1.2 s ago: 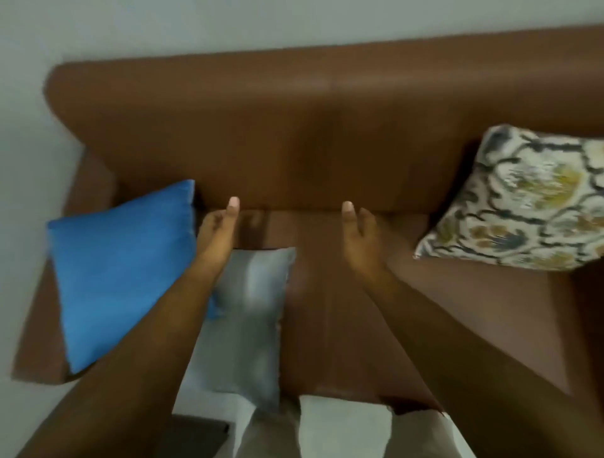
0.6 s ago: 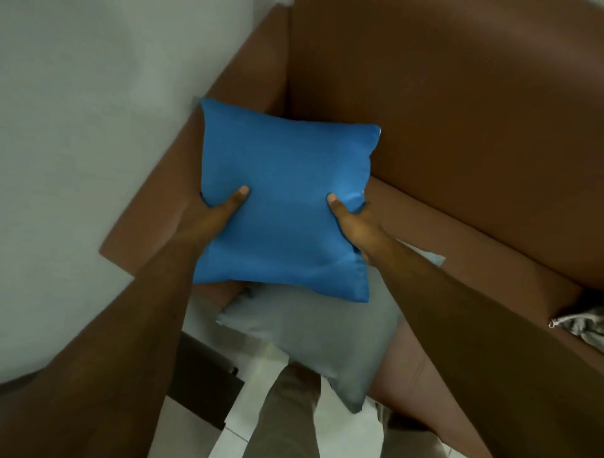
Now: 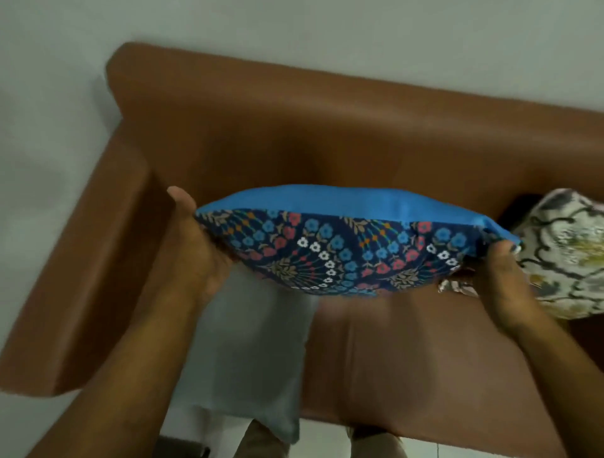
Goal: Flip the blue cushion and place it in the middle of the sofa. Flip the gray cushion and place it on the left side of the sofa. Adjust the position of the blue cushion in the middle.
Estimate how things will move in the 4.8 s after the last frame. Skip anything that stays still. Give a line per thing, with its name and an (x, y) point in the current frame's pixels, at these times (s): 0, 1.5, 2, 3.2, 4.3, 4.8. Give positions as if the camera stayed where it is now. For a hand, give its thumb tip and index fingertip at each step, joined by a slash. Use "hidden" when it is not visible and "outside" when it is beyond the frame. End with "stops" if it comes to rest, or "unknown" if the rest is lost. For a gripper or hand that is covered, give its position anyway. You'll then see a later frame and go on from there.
blue cushion with fan pattern: (351, 241) (396, 227) (396, 227) (396, 227) (396, 227) (415, 227)
cream floral cushion with gray back: (250, 349) (246, 332) (202, 285) (157, 155) (172, 189) (172, 189)
left hand: (181, 188)/(248, 193) (207, 313)/(175, 303) (72, 253)/(104, 258) (117, 196)/(96, 159) (226, 299)/(205, 278) (401, 229)/(375, 166)
right hand: (512, 228)/(453, 229) (270, 321)/(295, 319) (259, 240)/(254, 250) (154, 121)/(188, 141) (292, 228)/(308, 230) (455, 240)/(457, 239)

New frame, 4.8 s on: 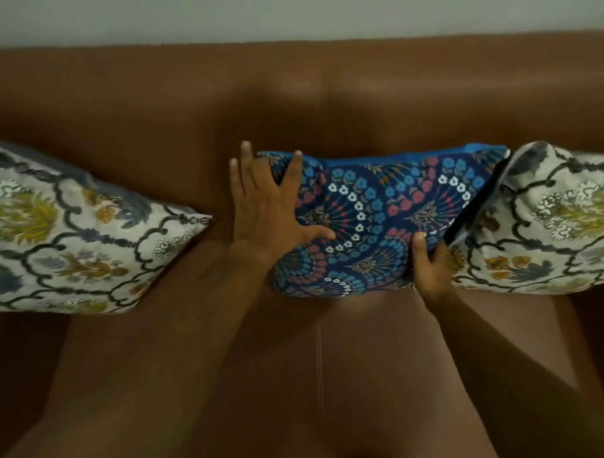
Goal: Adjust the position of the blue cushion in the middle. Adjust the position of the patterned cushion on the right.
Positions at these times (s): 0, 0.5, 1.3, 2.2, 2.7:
blue cushion with fan pattern: (373, 219) (306, 209) (300, 209) (329, 216) (329, 216)
cream floral cushion with gray back: (538, 227) (538, 227) (538, 227) (539, 217) (551, 195)
left hand: (337, 235)/(292, 156) (266, 256)/(216, 217) (304, 301)/(236, 258) outside/(584, 178) outside/(506, 192)
right hand: (415, 232)/(423, 226) (356, 192)/(389, 186) (415, 215)/(438, 207) outside/(601, 239) outside

